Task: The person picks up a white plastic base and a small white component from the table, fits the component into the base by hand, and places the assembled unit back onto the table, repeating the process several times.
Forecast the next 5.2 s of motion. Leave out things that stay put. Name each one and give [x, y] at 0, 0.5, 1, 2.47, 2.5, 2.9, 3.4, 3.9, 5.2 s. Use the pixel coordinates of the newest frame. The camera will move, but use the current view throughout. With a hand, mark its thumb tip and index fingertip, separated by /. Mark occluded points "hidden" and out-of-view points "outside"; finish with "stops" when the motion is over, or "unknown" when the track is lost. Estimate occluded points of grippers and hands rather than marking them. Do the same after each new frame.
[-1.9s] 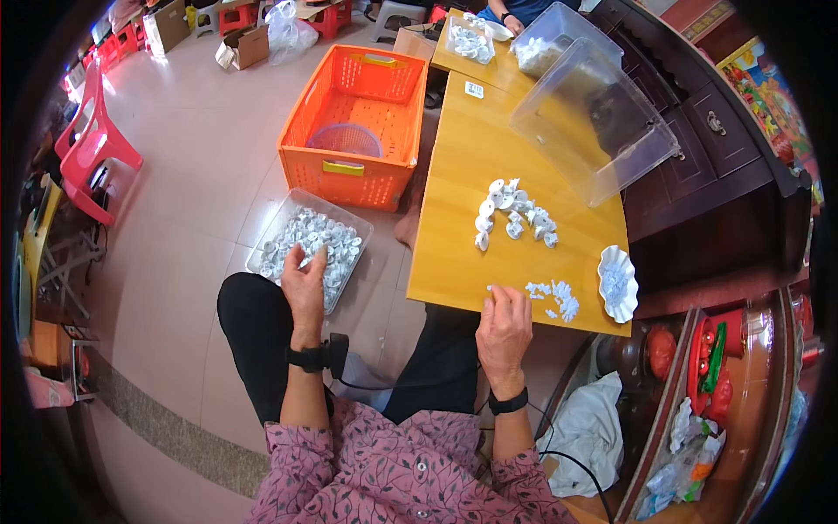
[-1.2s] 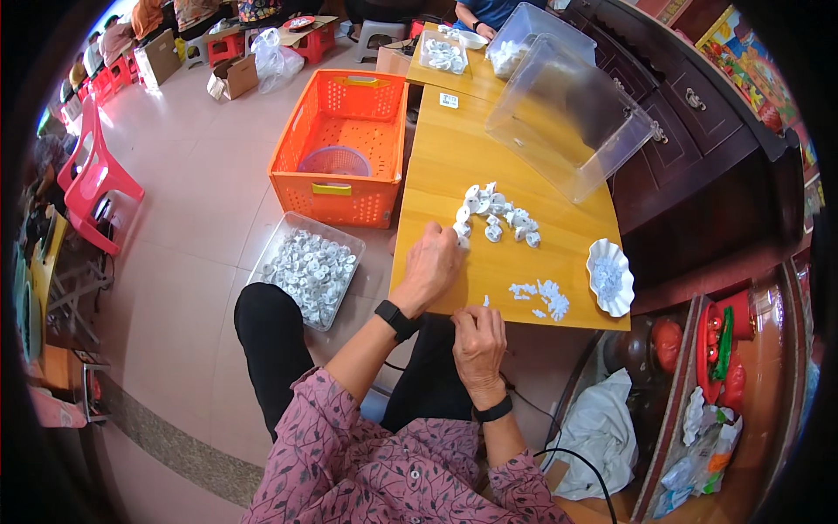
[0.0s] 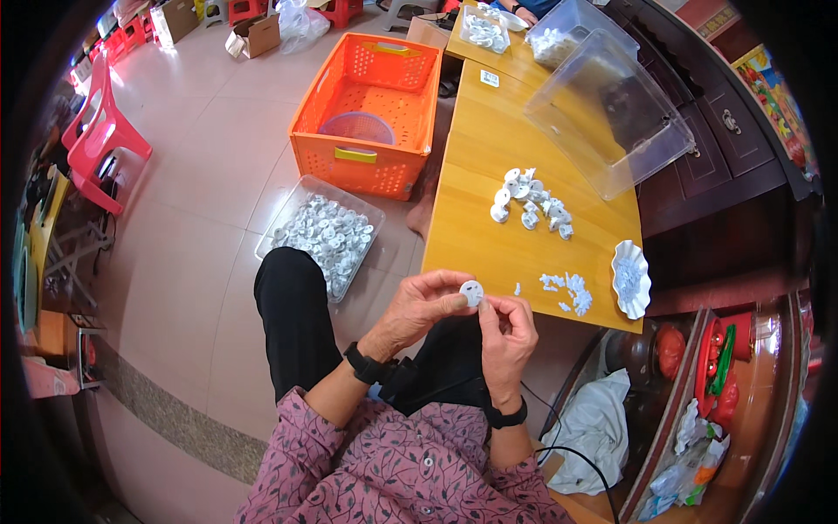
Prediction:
white round plastic base: [471, 293] [470, 297] [464, 298] [437, 289] [431, 286] hidden hidden hidden hidden
white round plastic base: [499, 214] [499, 214] [499, 214] [499, 214] [499, 214] [499, 214] [462, 246] hidden [458, 291]
small white plastic pin: hidden hidden hidden hidden hidden hidden hidden [518, 287] [471, 299]
left hand: [462, 297]/[470, 280] [463, 308]/[469, 283] [462, 313]/[464, 288] [436, 300]/[438, 279] [429, 294]/[430, 274] [337, 225]/[323, 219] [442, 270]/[446, 241] [448, 272]/[455, 259] [441, 288]/[452, 279]
right hand: [486, 304]/[489, 302] [480, 307]/[485, 307] [471, 311]/[479, 309] [452, 298]/[455, 297] [456, 294]/[459, 292] [514, 240]/[512, 213] [480, 276]/[469, 258] [513, 304]/[519, 287] [481, 302]/[491, 293]

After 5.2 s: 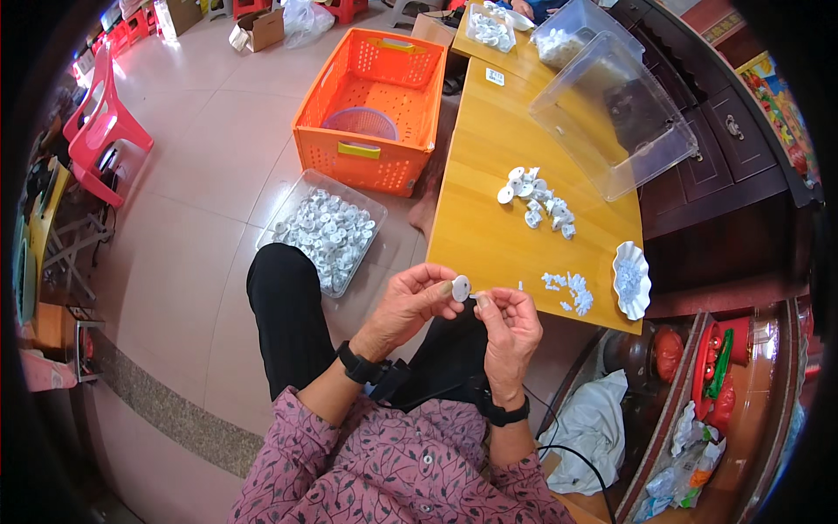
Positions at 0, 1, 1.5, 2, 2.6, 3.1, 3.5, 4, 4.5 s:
left hand: [445, 285]/[456, 276] [446, 287]/[462, 275] [445, 285]/[464, 280] [448, 285]/[467, 284] [449, 287]/[466, 283] [452, 288]/[466, 286] [455, 290]/[467, 289] stops

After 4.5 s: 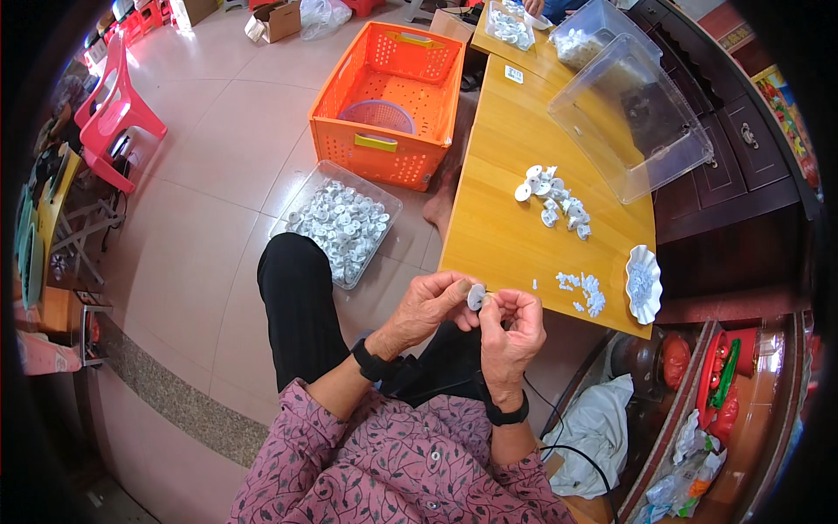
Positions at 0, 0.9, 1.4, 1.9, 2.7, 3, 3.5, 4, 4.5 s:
white round plastic base: [477, 297] [473, 298] [471, 297] [469, 298] [470, 298] [470, 298] [468, 296] [466, 298] [453, 297]

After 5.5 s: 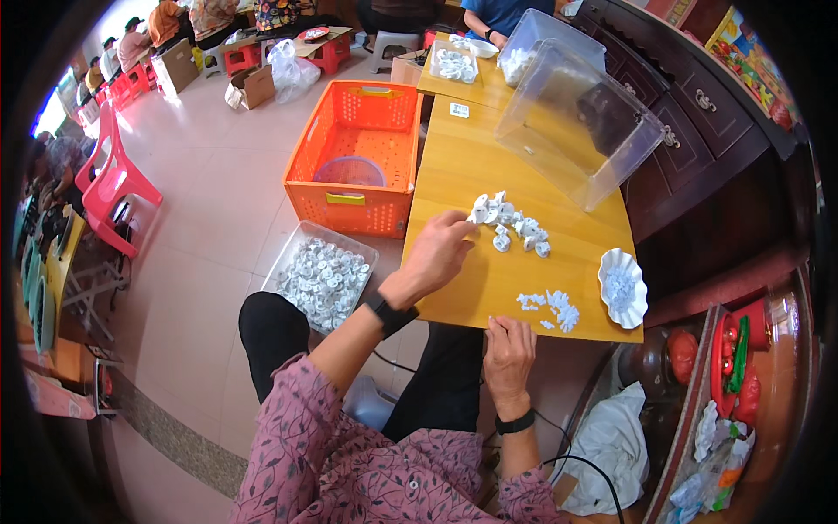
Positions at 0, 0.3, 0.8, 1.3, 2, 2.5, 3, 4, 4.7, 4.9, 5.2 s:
white round plastic base: [475, 216] [484, 216] [453, 286] [434, 321] [430, 330] [428, 331] [423, 335] [421, 337] [421, 336] [405, 327] hidden
left hand: [468, 243]/[474, 230] [476, 242]/[476, 240] [451, 283]/[449, 278] [418, 321]/[427, 311] [417, 334]/[423, 315] [420, 338]/[423, 317] [420, 343]/[424, 326] [417, 343]/[421, 326] [418, 342]/[421, 327] [399, 329]/[402, 314] [331, 279]/[332, 270]
right hand: [494, 330]/[496, 321] [497, 331]/[498, 327] [488, 331]/[492, 329] [456, 337]/[461, 336] [440, 334]/[447, 334] [438, 337]/[446, 335] [433, 338]/[440, 335] [431, 336]/[437, 335] [428, 336]/[434, 336] [430, 334]/[434, 331] [487, 306]/[488, 300]

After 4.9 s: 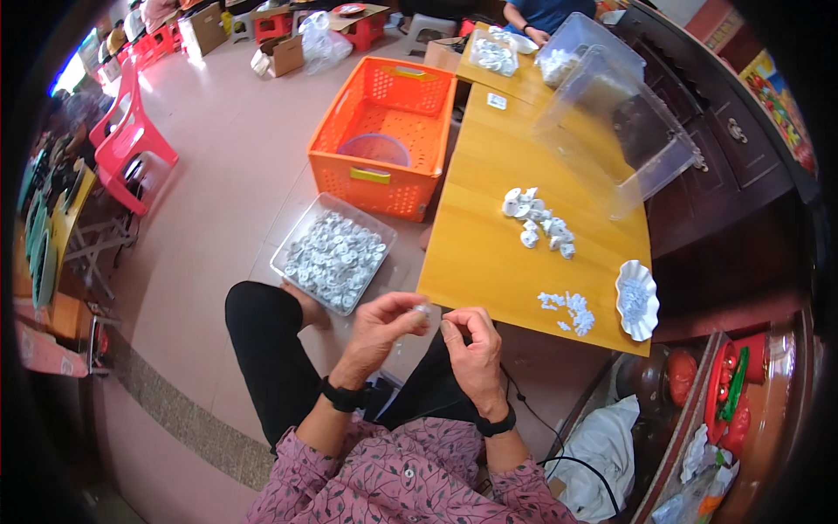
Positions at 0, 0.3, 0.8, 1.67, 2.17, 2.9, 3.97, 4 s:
small white plastic pin: hidden hidden hidden hidden hidden [526, 312] [476, 331] [475, 331]
left hand: [416, 313]/[421, 299] [349, 254]/[350, 246] [341, 258]/[340, 256] [460, 291]/[459, 277] [476, 290]/[474, 276] [458, 319]/[464, 301] [441, 319]/[456, 308] [441, 319]/[455, 308]
right hand: [448, 322]/[453, 319] [508, 300]/[511, 293] [567, 259]/[566, 219] [495, 288]/[483, 253] [557, 319]/[558, 312] [531, 333]/[533, 314] [482, 331]/[483, 323] [481, 330]/[482, 323]

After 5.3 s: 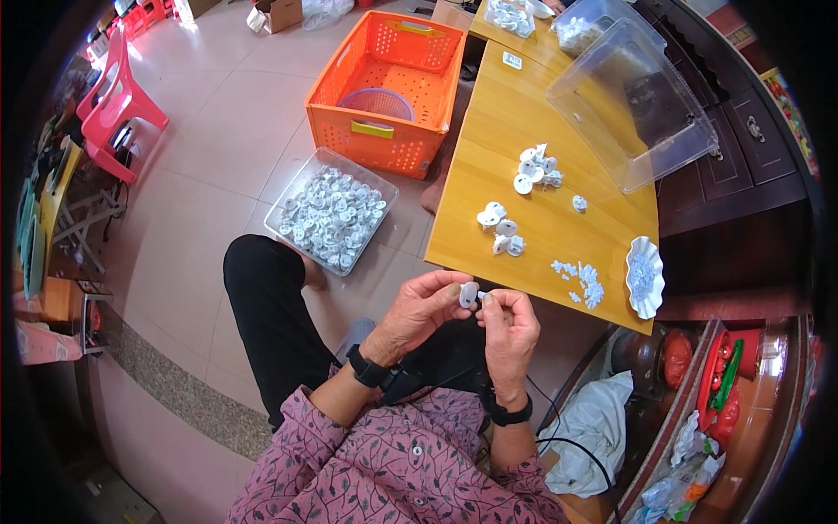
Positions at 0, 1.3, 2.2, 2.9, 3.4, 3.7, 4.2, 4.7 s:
white round plastic base: [469, 295] [467, 297] [466, 298] [467, 300] [464, 295] [465, 296] [455, 290] [351, 210]
left hand: [452, 287]/[468, 278] [454, 291]/[467, 282] [454, 291]/[466, 283] [456, 293]/[468, 285] [449, 289]/[463, 279] [449, 288]/[463, 281] [441, 280]/[453, 271] [345, 209]/[353, 206]
right hand: [487, 298]/[489, 302] [479, 300]/[484, 305] [473, 298]/[479, 300] [477, 299]/[481, 303] [473, 296]/[473, 301] [474, 295]/[473, 298] [478, 294]/[477, 296] [509, 255]/[511, 236]

